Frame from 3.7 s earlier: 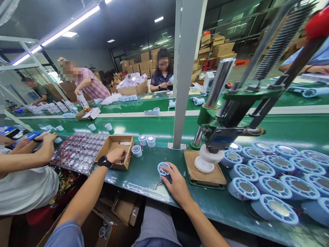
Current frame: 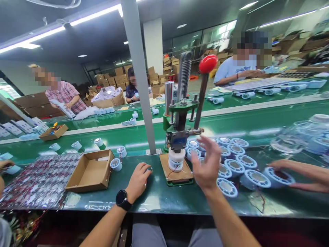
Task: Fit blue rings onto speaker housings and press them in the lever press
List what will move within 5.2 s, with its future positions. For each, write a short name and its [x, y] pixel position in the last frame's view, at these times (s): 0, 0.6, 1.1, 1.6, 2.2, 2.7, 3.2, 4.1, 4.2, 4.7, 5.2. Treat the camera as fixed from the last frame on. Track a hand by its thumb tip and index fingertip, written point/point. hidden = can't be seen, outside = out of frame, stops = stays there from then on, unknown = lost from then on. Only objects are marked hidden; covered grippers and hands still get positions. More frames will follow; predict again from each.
light blue speaker housing with wires: [176, 161] [182, 167] [308, 191] hidden hidden hidden hidden hidden hidden hidden hidden
blue slotted plastic ring: hidden [181, 165] [307, 188] hidden hidden hidden hidden hidden hidden hidden hidden
long creased cardboard strip: hidden hidden hidden hidden hidden hidden [108, 237] outside outside outside [75, 236]
left hand: [144, 175]/[154, 172] [97, 174]/[98, 171] [95, 181]/[97, 178] [98, 186]/[100, 180] [101, 176]/[103, 164] [99, 174]/[103, 163] [119, 237]/[119, 228] [116, 246]/[117, 242] outside outside outside

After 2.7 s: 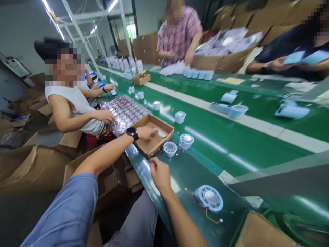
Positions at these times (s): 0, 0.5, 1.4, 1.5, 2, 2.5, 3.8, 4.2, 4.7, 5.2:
blue slotted plastic ring: hidden hidden hidden hidden hidden hidden hidden hidden [135, 149] [149, 168]
long creased cardboard strip: hidden [131, 180] [129, 191] [131, 206] [93, 193] [113, 171] [161, 153] [187, 168] [198, 169] [181, 149]
left hand: [150, 138]/[158, 131] [136, 190]/[140, 185] [131, 194]/[133, 193] [119, 200]/[122, 199] [50, 187]/[61, 183] [63, 190]/[75, 161] [132, 134]/[136, 127] [149, 157]/[150, 154] [139, 144]/[140, 143] unknown
right hand: [153, 164]/[147, 163] [152, 164]/[151, 163] [145, 172]/[148, 168] [140, 178]/[143, 171] [127, 200]/[125, 199] [142, 179]/[139, 179] [187, 230]/[179, 186] outside/[214, 200] outside/[229, 194] [233, 214]/[205, 168]

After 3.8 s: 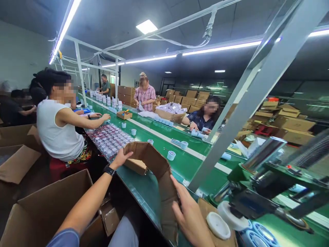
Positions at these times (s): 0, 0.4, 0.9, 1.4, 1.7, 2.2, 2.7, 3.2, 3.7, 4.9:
blue slotted plastic ring: hidden hidden [128, 167] [142, 180] [154, 191] [165, 201] stops
long creased cardboard strip: [156, 162] [173, 165] [179, 160] [171, 153] [182, 147] [178, 152] [160, 153] [167, 146] [154, 143] [143, 143]
left hand: [133, 151]/[133, 147] [143, 171]/[142, 170] [133, 161]/[133, 161] unknown
right hand: [177, 200]/[170, 177] [192, 199]/[185, 180] [200, 188]/[190, 169] [192, 177]/[180, 162] [200, 172]/[190, 156] [208, 177]/[191, 163] [196, 178]/[178, 164] [189, 167]/[179, 154] [174, 158]/[165, 147] [158, 144]/[154, 138]

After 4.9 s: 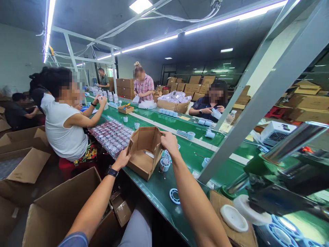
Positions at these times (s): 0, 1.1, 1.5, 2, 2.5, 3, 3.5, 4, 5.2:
left hand: [131, 153]/[135, 147] [137, 155]/[137, 146] [140, 155]/[141, 145] [138, 152]/[139, 150] [138, 147]/[133, 135] [134, 149]/[135, 142] [131, 151]/[133, 145] [132, 149]/[132, 144] [129, 151]/[131, 147]
right hand: [163, 138]/[158, 132] [164, 146]/[160, 139] [163, 145]/[159, 140] [158, 144]/[160, 142] [157, 144]/[160, 142] [156, 146]/[155, 141] [163, 149]/[161, 140] [159, 147]/[158, 142] [147, 163]/[157, 148]

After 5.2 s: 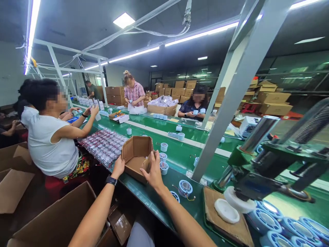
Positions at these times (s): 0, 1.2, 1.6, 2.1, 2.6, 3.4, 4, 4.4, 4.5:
left hand: [123, 159]/[125, 154] [141, 140]/[140, 138] [139, 137]/[140, 136] [142, 141]/[140, 136] [140, 141]/[138, 137] [152, 140]/[153, 139] [152, 145]/[154, 141] unknown
right hand: [142, 168]/[150, 152] [148, 175]/[152, 159] [148, 175]/[152, 159] [152, 167]/[154, 156] [150, 166]/[154, 154] [150, 172]/[154, 155] [151, 172]/[154, 157] [146, 169]/[154, 155] [146, 166]/[154, 153]

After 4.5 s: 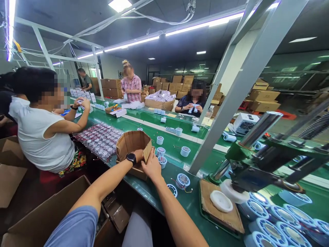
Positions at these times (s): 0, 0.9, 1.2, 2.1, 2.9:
long creased cardboard strip: [134, 141] [137, 142] [139, 141] [143, 139] [139, 141]
right hand: [145, 161]/[153, 149] [148, 155]/[153, 139] [150, 157]/[152, 142] [152, 159]/[158, 146] [153, 162]/[156, 149]

